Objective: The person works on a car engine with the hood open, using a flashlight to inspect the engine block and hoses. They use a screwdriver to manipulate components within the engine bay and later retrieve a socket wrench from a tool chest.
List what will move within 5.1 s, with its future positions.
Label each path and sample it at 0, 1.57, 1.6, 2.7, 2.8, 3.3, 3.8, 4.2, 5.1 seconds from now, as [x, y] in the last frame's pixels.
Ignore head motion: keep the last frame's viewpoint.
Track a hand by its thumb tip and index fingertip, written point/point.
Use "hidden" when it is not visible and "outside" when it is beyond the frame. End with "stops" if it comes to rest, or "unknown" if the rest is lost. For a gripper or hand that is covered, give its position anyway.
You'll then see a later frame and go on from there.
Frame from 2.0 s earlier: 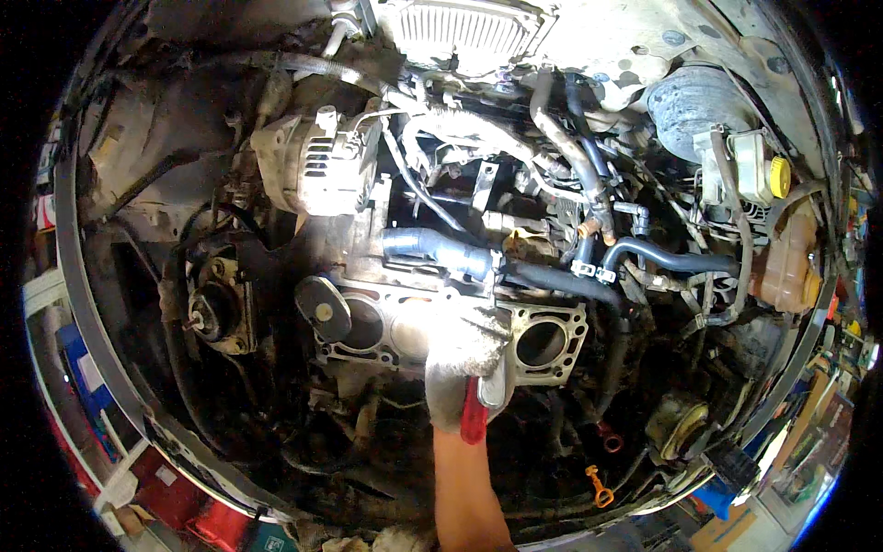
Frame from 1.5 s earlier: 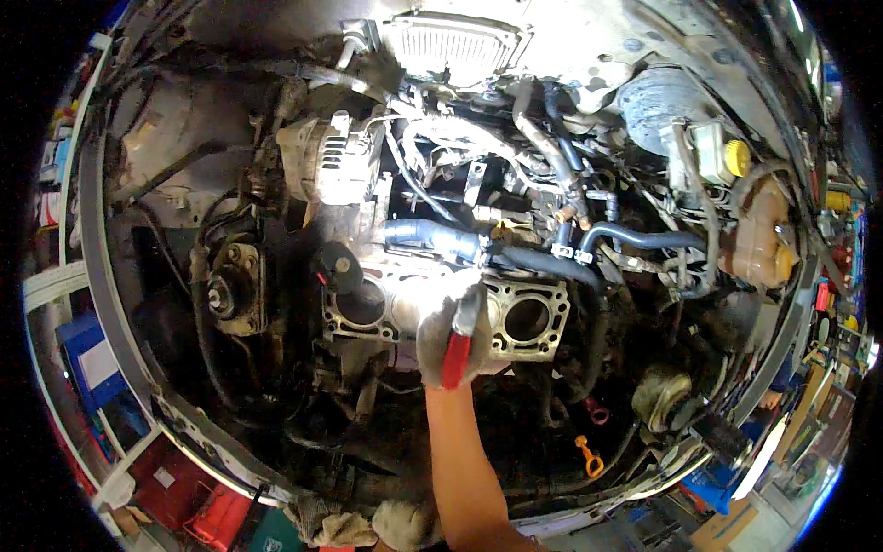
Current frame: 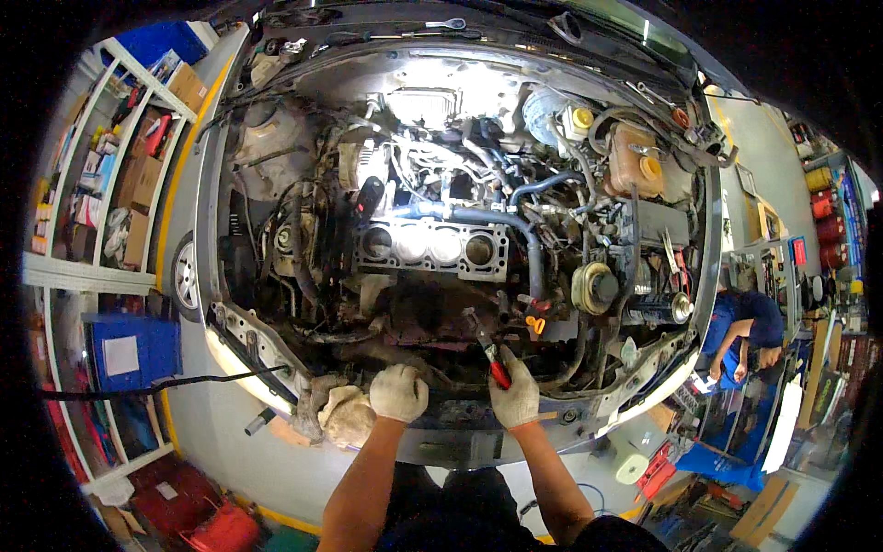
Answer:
red-handled pliers: [488, 351] [497, 332] [496, 332] [491, 343] [492, 342] [493, 338] [488, 345] [481, 350] [489, 350]
black work flashlight: [368, 199] [368, 199] [368, 199] [414, 242] [403, 262] [420, 321] [452, 272] [469, 271] [424, 277]
left hand: [418, 381]/[414, 375] [424, 374]/[418, 371] [424, 374]/[418, 371] [409, 274]/[394, 240] [413, 301]/[400, 262] [411, 355]/[418, 322] [444, 306]/[446, 281] [454, 293]/[460, 272] [416, 306]/[414, 276]
right hand: [493, 376]/[506, 352] [496, 354]/[511, 353] [496, 354]/[511, 353] [492, 362]/[505, 363] [493, 360]/[506, 360] [489, 359]/[503, 361] [490, 364]/[502, 363] stops

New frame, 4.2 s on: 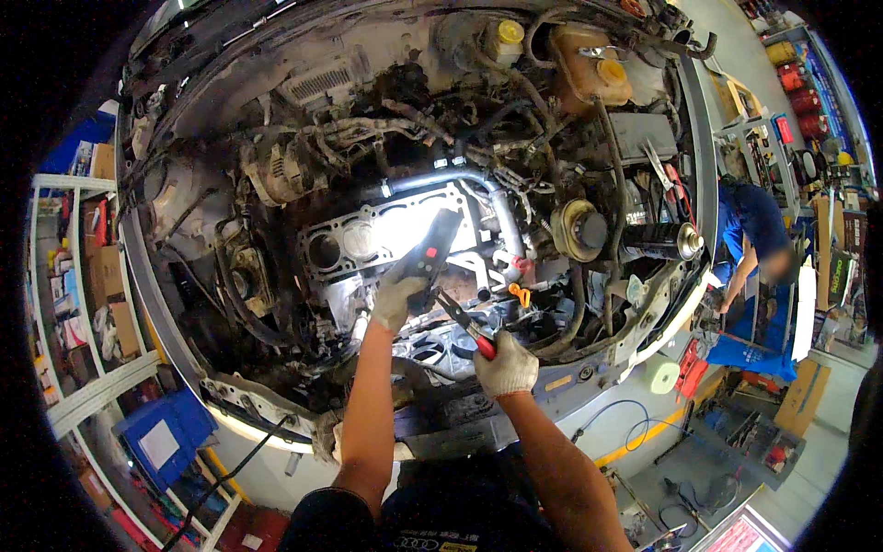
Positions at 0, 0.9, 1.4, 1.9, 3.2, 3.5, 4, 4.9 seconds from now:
red-handled pliers: [472, 331] [480, 329] [491, 332] [504, 335] [515, 339] [515, 337] [528, 350] [519, 350]
black work flashlight: [428, 257] [380, 279] [343, 290] [347, 293] [326, 257] [315, 239] [323, 233] [358, 232]
left hand: [421, 283]/[422, 253] [385, 309]/[375, 274] [361, 320]/[350, 287] [369, 324]/[352, 293] [361, 290]/[337, 264] [352, 270]/[326, 251] [358, 273]/[333, 253] [381, 277]/[366, 254]
right hand: [480, 351]/[497, 348] [487, 349]/[501, 345] [491, 350]/[508, 340] [504, 347]/[514, 341] [512, 347]/[518, 348] [512, 345]/[518, 348] [527, 355]/[532, 358] [515, 358]/[522, 357]

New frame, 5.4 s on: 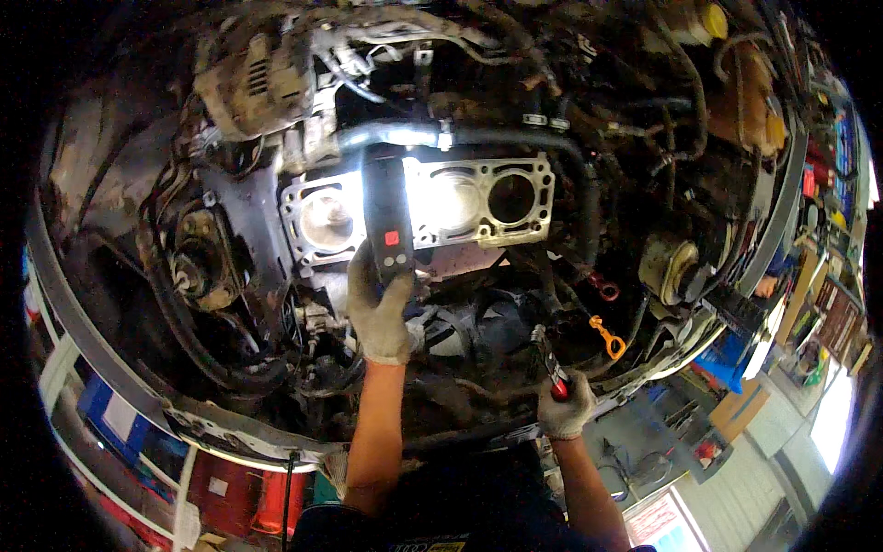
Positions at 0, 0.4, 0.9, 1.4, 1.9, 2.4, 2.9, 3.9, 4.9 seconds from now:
red-handled pliers: [553, 371] [545, 376] [547, 376] [530, 383] [528, 387] [535, 378] [553, 381] [603, 452] [706, 333]
black work flashlight: [389, 228] [472, 229] [471, 227] [543, 218] [522, 219] [448, 287] [434, 346] [439, 481] [440, 495]
left hand: [408, 273]/[375, 238] [466, 278]/[445, 236] [470, 275]/[445, 239] [531, 262]/[518, 216] [517, 267]/[497, 222] [449, 334]/[435, 290] [453, 385]/[439, 338] [434, 486]/[436, 475] [444, 499]/[439, 488]
right hand: [549, 380]/[561, 373] [543, 386]/[558, 378] [544, 386]/[558, 378] [536, 398]/[548, 382] [532, 401]/[548, 385] [529, 387]/[549, 375] [535, 372]/[550, 369] [582, 431]/[584, 422] [699, 306]/[696, 311]

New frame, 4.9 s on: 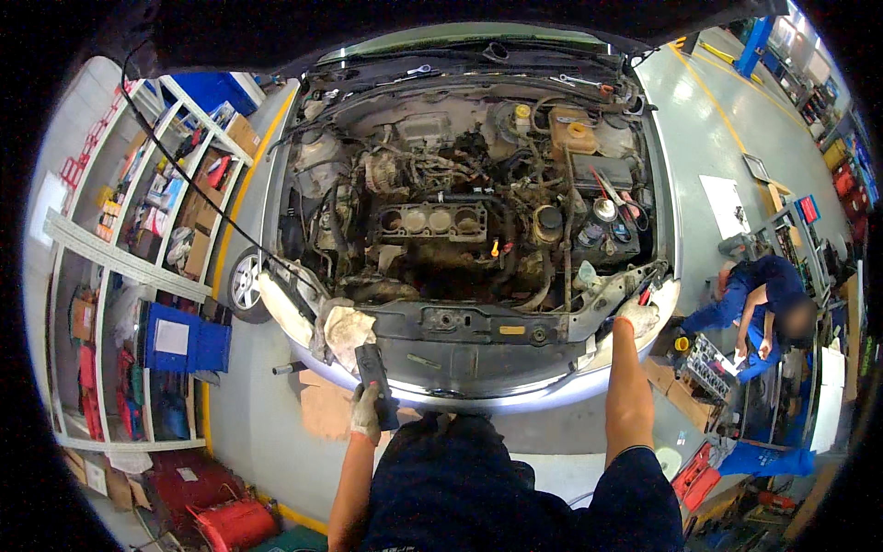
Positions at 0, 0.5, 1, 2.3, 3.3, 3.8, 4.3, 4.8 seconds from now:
red-handled pliers: [642, 298] [624, 306] stops
black work flashlight: [374, 384] [385, 378] [475, 368] [387, 304] [371, 257] [374, 243] [407, 255] [422, 255]
left hand: [374, 384]/[377, 382] [387, 379]/[386, 375] [413, 367]/[413, 354] [358, 314]/[355, 304] [370, 321]/[369, 313] [369, 321]/[367, 312] [370, 325]/[368, 316] [368, 327]/[365, 319]
right hand: [639, 292]/[648, 307] [556, 332]/[568, 324] [449, 385]/[467, 371] [384, 307]/[379, 315] [369, 258]/[382, 262] [372, 246]/[382, 251] [405, 254]/[415, 261] [420, 255]/[429, 263]

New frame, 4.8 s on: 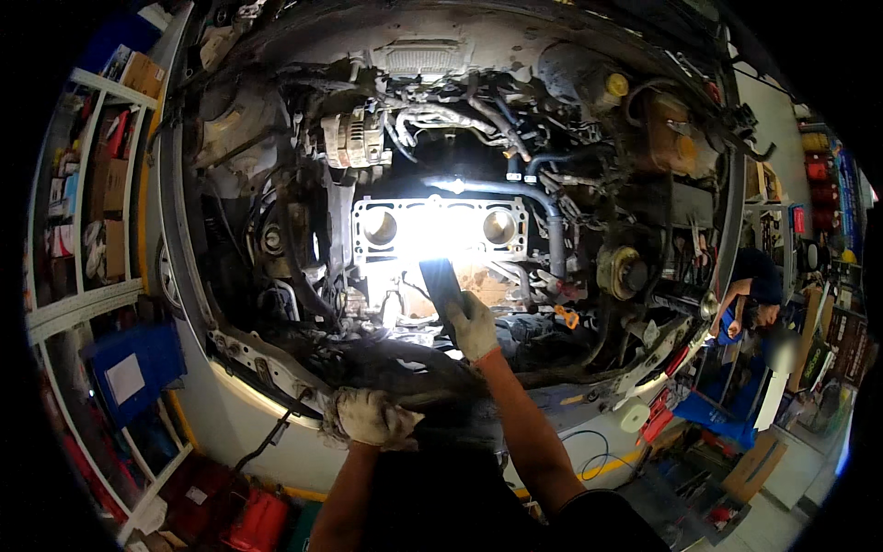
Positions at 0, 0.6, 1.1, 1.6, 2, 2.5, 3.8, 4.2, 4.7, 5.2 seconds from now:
black work flashlight: [444, 294] [591, 406] [581, 402] [576, 390] hidden hidden hidden hidden hidden hidden
left hand: [391, 408]/[382, 396] [385, 392]/[374, 384] [370, 390]/[364, 384] [382, 371]/[368, 362] [404, 364]/[400, 347] outside outside outside stops
right hand: [447, 304]/[454, 301] [587, 412]/[582, 405] [561, 399]/[577, 387] [546, 455]/[553, 444] [485, 534]/[482, 525] outside outside outside outside outside

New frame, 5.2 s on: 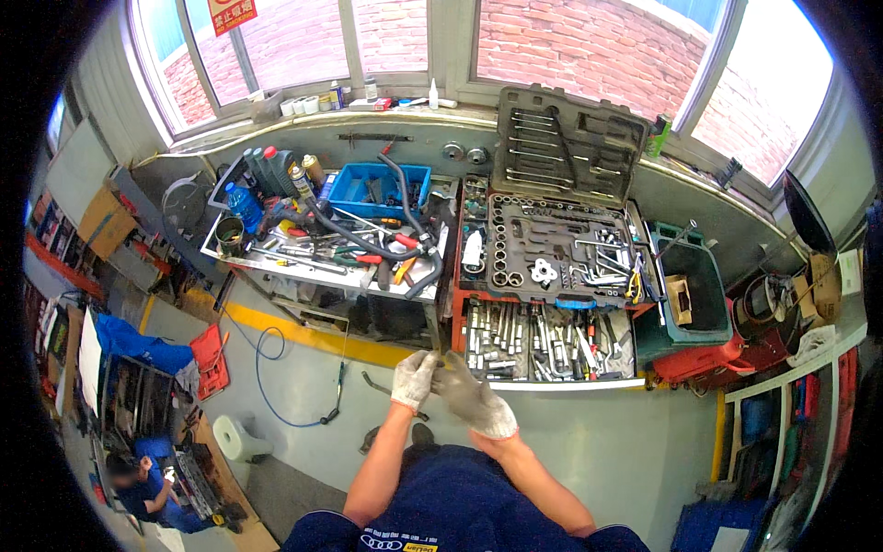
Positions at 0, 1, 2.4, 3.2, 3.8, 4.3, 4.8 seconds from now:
left hand: [435, 353]/[436, 357] [490, 409]/[480, 399] [522, 399]/[523, 397] [557, 378]/[566, 365] [493, 430]/[491, 420] [732, 438]/[749, 420] [730, 399]/[741, 393]
right hand: [484, 392]/[463, 381] [506, 356]/[479, 349] [553, 345]/[521, 333] [540, 361]/[542, 357] [593, 302]/[578, 297] [591, 311]/[580, 308] [580, 379]/[569, 376]

